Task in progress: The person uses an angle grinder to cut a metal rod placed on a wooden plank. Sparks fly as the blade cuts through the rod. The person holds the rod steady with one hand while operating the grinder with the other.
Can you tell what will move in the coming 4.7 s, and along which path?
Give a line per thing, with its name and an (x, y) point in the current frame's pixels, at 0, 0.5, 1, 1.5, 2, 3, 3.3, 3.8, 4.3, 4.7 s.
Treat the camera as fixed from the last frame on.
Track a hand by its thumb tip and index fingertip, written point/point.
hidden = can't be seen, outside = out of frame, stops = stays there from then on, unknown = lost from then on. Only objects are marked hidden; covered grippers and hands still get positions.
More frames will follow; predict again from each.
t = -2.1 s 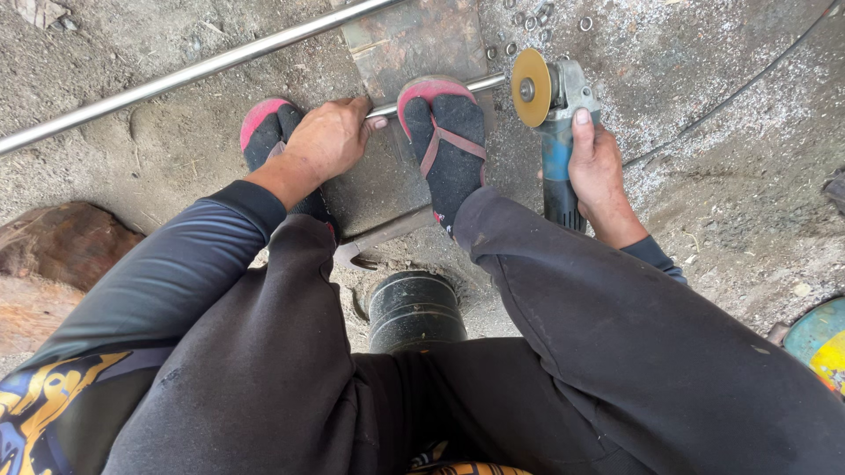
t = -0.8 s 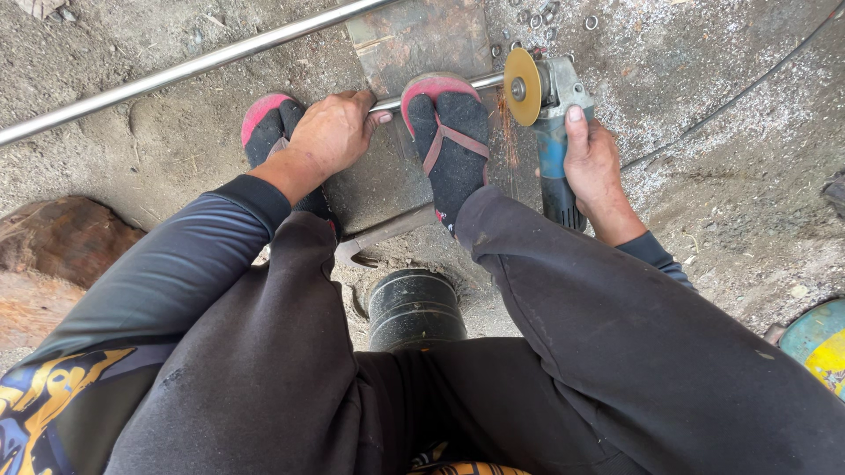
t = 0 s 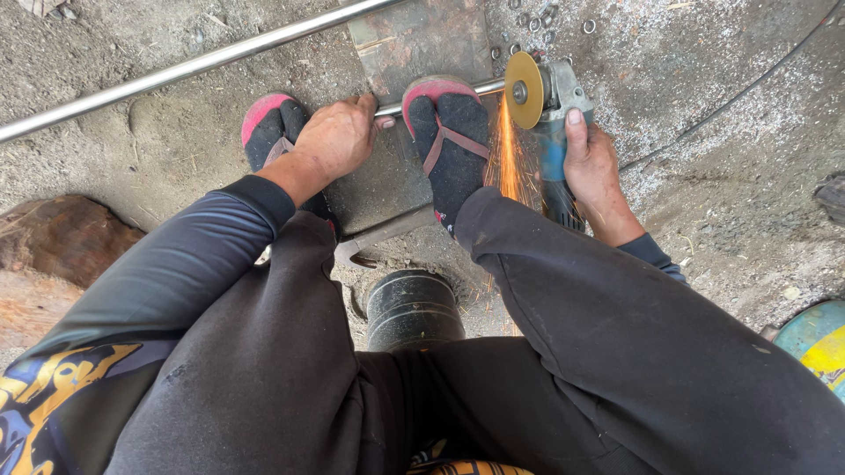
right hand: (577, 112)/(559, 134) (574, 115)/(556, 139) (577, 116)/(556, 147) (575, 117)/(565, 143) (568, 118)/(554, 136) (570, 124)/(551, 150) (572, 121)/(553, 142) (575, 126)/(553, 137) (572, 119)/(552, 142) (567, 117)/(557, 134)

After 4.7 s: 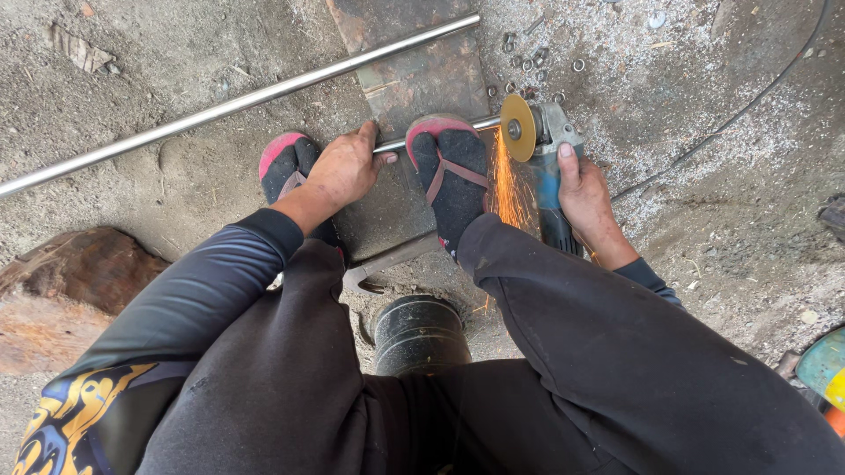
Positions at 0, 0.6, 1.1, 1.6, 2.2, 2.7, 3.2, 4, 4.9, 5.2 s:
blue angle grinder with yellow disc: (548, 165) (549, 164) (548, 164) (546, 163) (546, 163) (545, 164) (568, 152) (545, 160) stops
right hand: (562, 143)/(555, 158) (570, 150)/(553, 169) (569, 148)/(552, 167) (567, 144)/(551, 167) (567, 150)/(549, 168) (563, 144)/(548, 164) (603, 132)/(567, 148) (564, 140)/(551, 154) stops

